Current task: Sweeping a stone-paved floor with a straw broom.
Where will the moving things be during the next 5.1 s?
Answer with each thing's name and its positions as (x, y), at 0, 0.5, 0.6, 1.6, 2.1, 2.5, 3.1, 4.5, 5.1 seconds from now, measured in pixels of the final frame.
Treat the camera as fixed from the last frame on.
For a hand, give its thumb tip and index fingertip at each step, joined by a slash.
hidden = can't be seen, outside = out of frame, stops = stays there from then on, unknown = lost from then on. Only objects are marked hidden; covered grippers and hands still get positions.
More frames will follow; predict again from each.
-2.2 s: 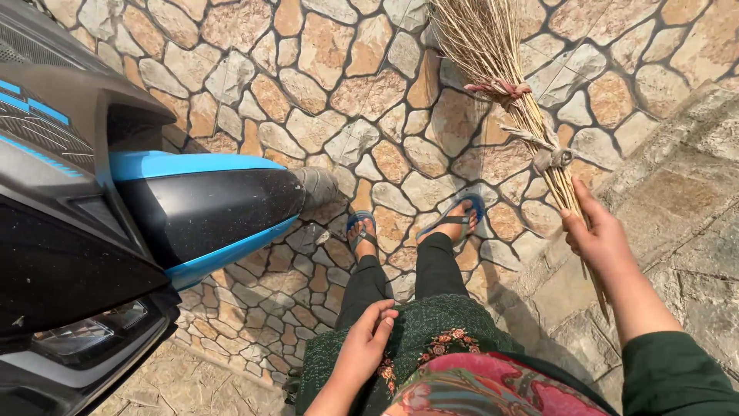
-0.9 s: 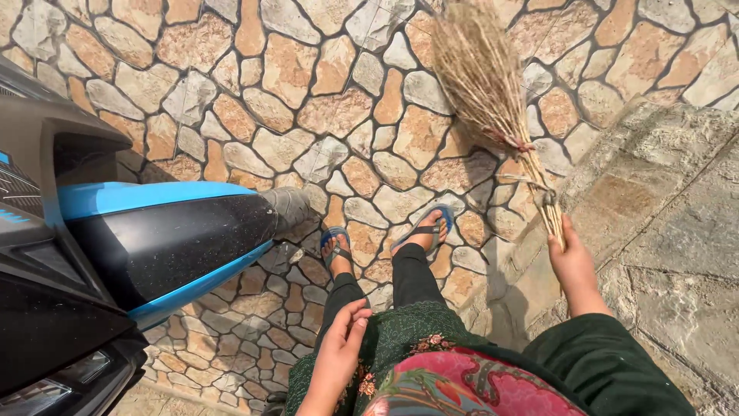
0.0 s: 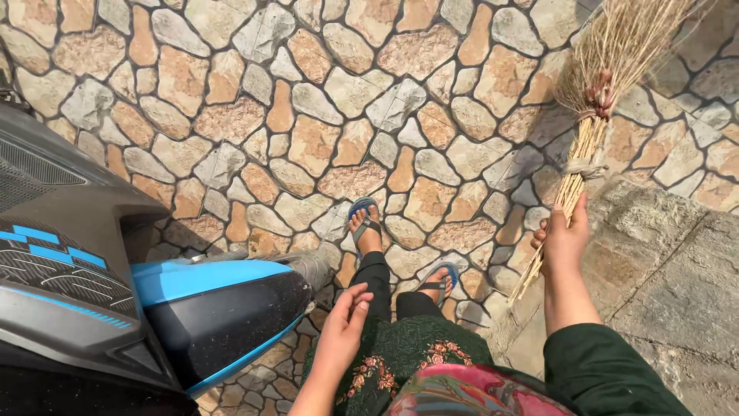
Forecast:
straw broom: (596, 112) (393, 80) (525, 79) outside outside outside outside outside outside
left hand: (364, 304)/(365, 286) (316, 272)/(320, 257) (312, 267)/(316, 252) (306, 165)/(310, 156) (237, 75)/(243, 68) (197, 26)/(210, 25) outside outside outside
right hand: (556, 209)/(585, 192) (437, 166)/(450, 142) (519, 167)/(537, 151) (483, 89)/(514, 74) (451, 16)/outside outside outside outside outside

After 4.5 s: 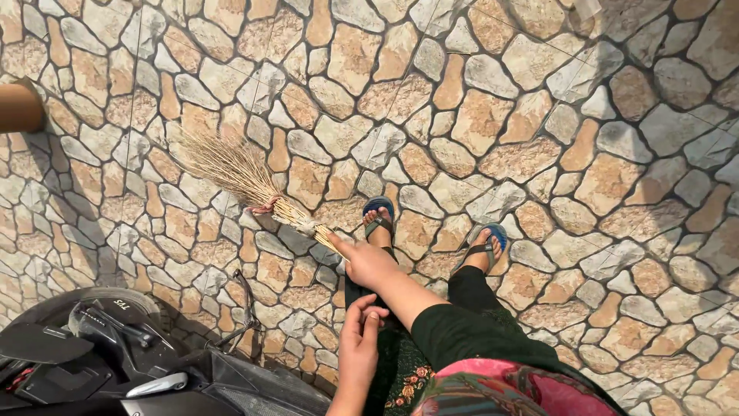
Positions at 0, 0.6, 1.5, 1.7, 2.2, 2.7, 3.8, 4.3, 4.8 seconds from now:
straw broom: (274, 203) (559, 166) (657, 157) (735, 180) (646, 230) (504, 69) (664, 109) outside (626, 49)
left hand: (374, 315)/(376, 299) (289, 269)/(296, 260) (343, 217)/(349, 207) (363, 218)/(370, 209) (404, 177)/(410, 170) (454, 74)/(459, 72) outside outside (550, 29)/(546, 35)
right hand: (348, 269)/(329, 237) (545, 258)/(567, 240) (602, 234)/(630, 224) (639, 264)/(679, 256) (606, 310)/(632, 304) (499, 185)/(520, 159) (569, 157)/(584, 170) (579, 37)/(599, 38) (551, 163)/(586, 147)

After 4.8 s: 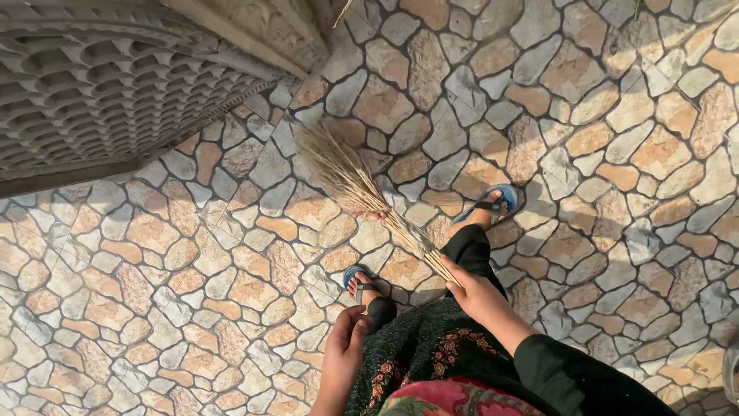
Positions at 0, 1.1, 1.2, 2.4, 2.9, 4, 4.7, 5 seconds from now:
straw broom: (381, 211) (616, 56) (701, 11) (678, 11) (470, 11) outside outside outside
left hand: (362, 325)/(364, 313) (479, 217)/(476, 209) (482, 217)/(478, 208) (468, 160)/(465, 152) (417, 82)/(418, 76) outside outside outside
right hand: (451, 286)/(445, 252) (661, 147)/(661, 119) (697, 113)/(716, 84) (678, 117)/(697, 91) (553, 65)/(540, 47) outside outside (545, 41)/(547, 54)

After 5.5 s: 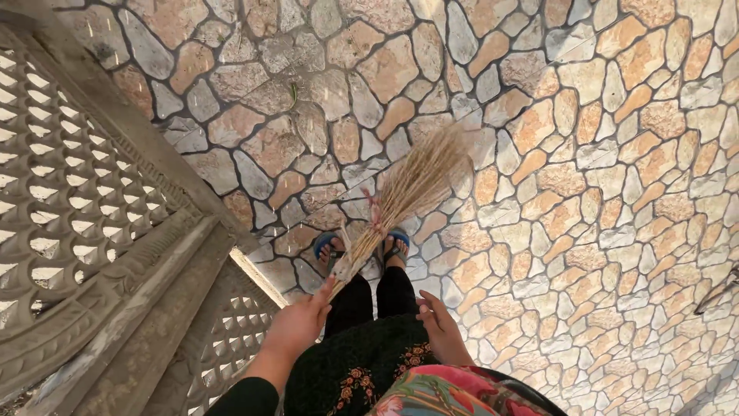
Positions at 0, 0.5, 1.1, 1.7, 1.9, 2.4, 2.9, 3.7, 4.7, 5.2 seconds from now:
straw broom: (380, 225) (363, 159) (480, 177) (562, 95) (551, 53) (383, 114) (361, 92) (395, 38) (123, 184) outside
left hand: (328, 309)/(330, 276) (328, 252)/(329, 223) (428, 224)/(434, 206) (511, 180)/(519, 143) (524, 113)/(522, 83) (357, 220)/(353, 187) (335, 194)/(332, 160) (395, 238)/(362, 194) outside outside
right hand: (422, 309)/(421, 293) (462, 279)/(456, 268) (468, 316)/(463, 309) (471, 288)/(467, 280) (478, 297)/(475, 289) (473, 258)/(468, 251) (477, 258)/(472, 251) (371, 200)/(376, 186) (218, 247)/(232, 236) (86, 373)/(63, 366)

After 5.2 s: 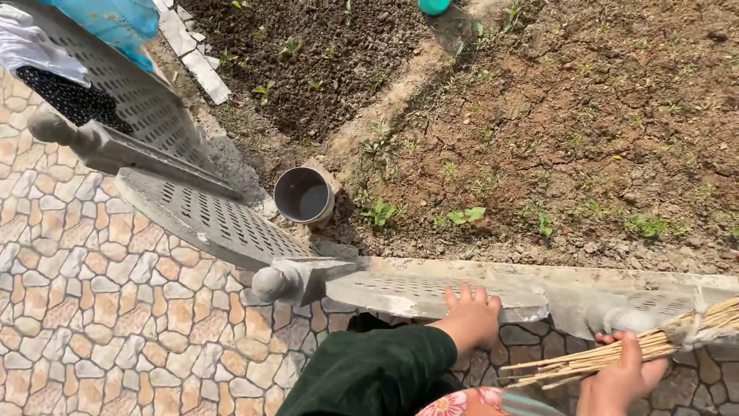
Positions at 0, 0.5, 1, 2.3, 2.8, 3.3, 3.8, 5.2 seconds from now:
straw broom: (681, 333) (693, 305) outside outside outside outside outside outside
left hand: (488, 330)/(492, 298) (481, 345)/(477, 301) (456, 314)/(460, 267) (516, 379)/(547, 354) outside/(511, 404) outside/(504, 400) (506, 410)/(521, 378) (646, 381)/(632, 362)
right hand: (627, 336)/(640, 336) (578, 345)/(589, 344) outside outside outside outside outside outside

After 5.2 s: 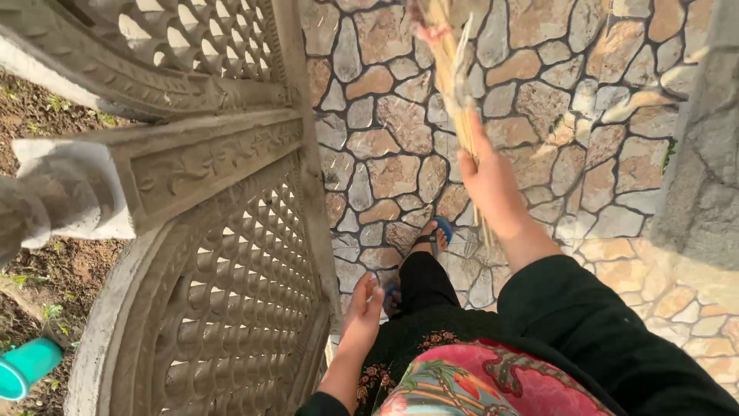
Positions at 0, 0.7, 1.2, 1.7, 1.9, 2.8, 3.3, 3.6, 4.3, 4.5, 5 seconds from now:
straw broom: (442, 46) (447, 206) (411, 152) (393, 227) (339, 12) (480, 91) (580, 200) outside outside outside outside
left hand: (380, 292)/(368, 274) (355, 258)/(359, 232) (319, 171)/(343, 151) (291, 217)/(326, 213) (278, 111)/(283, 75) (389, 150)/(408, 121) (499, 191)/(512, 188) (446, 35)/outside outside (470, 32)/outside outside
right hand: (460, 154)/(475, 110) (398, 334)/(419, 312) (419, 380)/(421, 367) (432, 363)/(430, 350) (435, 362)/(431, 350) (442, 362)/(439, 349) (518, 345)/(512, 331) (555, 303)/(547, 290) (553, 249)/(544, 239) (527, 232)/(520, 222) (547, 221)/(539, 212)

